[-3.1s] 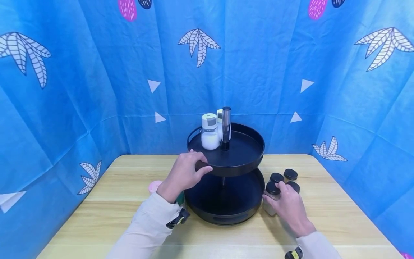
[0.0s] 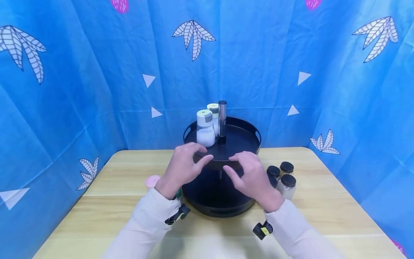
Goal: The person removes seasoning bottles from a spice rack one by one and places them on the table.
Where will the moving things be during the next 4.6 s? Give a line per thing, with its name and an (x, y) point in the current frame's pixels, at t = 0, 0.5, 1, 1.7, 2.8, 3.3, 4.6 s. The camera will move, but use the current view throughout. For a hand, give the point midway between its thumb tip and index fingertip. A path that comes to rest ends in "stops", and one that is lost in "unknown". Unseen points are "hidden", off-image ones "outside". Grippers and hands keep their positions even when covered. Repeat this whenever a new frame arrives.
left hand: (207, 155) (204, 142) (200, 125) (204, 128) stops
right hand: (224, 163) (240, 157) stops

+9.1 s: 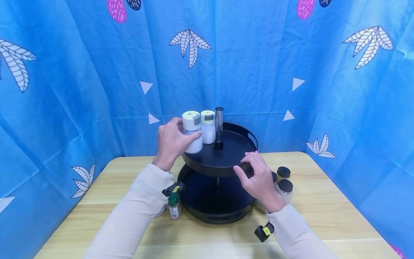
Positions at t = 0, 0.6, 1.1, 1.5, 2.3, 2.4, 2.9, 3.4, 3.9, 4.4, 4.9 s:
glass shaker with pale green lid: (192, 132) (191, 132) (190, 131) (188, 132) (183, 134) (182, 134) (179, 136) (177, 137) (174, 138) (172, 139) (169, 142)
left hand: (189, 127) (189, 127) (187, 127) (185, 126) (180, 128) (179, 129) (176, 131) (172, 131) (170, 132) (167, 134) (164, 137)

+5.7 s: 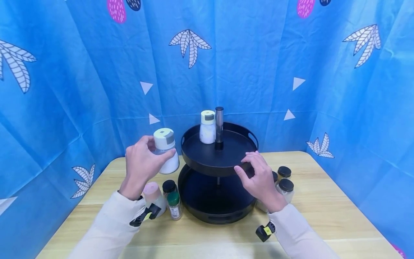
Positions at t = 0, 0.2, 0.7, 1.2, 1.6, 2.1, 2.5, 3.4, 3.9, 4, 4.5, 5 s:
glass shaker with pale green lid: (166, 151) (166, 153) (166, 160) (164, 168) (164, 171) (162, 178) (163, 184) (159, 196) (158, 201) (159, 203) (160, 210) (160, 215)
left hand: (161, 145) (160, 147) (160, 155) (159, 162) (159, 165) (158, 171) (158, 177) (154, 188) (154, 193) (154, 195) (156, 203) (157, 208)

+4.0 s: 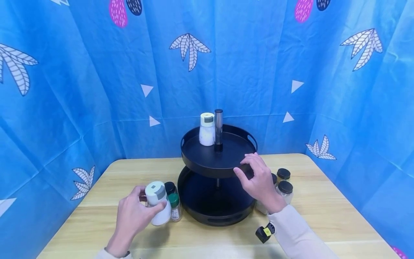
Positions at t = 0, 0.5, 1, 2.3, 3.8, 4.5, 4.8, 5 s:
glass shaker with pale green lid: (158, 204) (159, 211) (159, 216) (160, 217) (165, 214) stops
left hand: (154, 196) (155, 205) (157, 209) (155, 209) (244, 165) (188, 153) (202, 157) (204, 160)
right hand: (236, 167) (236, 166) (236, 166) (236, 165) (256, 139) (261, 143) (248, 140) (240, 137)

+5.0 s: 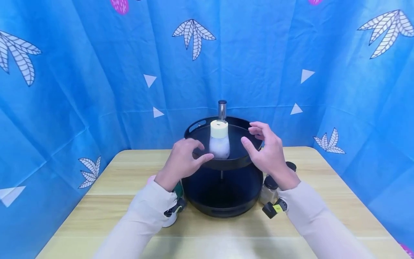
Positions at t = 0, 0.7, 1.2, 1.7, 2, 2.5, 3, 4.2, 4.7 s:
glass shaker with pale yellow lid: (219, 140) (228, 140) (228, 140) (227, 140) (227, 140) (228, 139) (229, 138) (235, 132) (240, 131)
right hand: (244, 132) (227, 129) (227, 130) (226, 132) (225, 133) (226, 132) (227, 130) (233, 124) (239, 122)

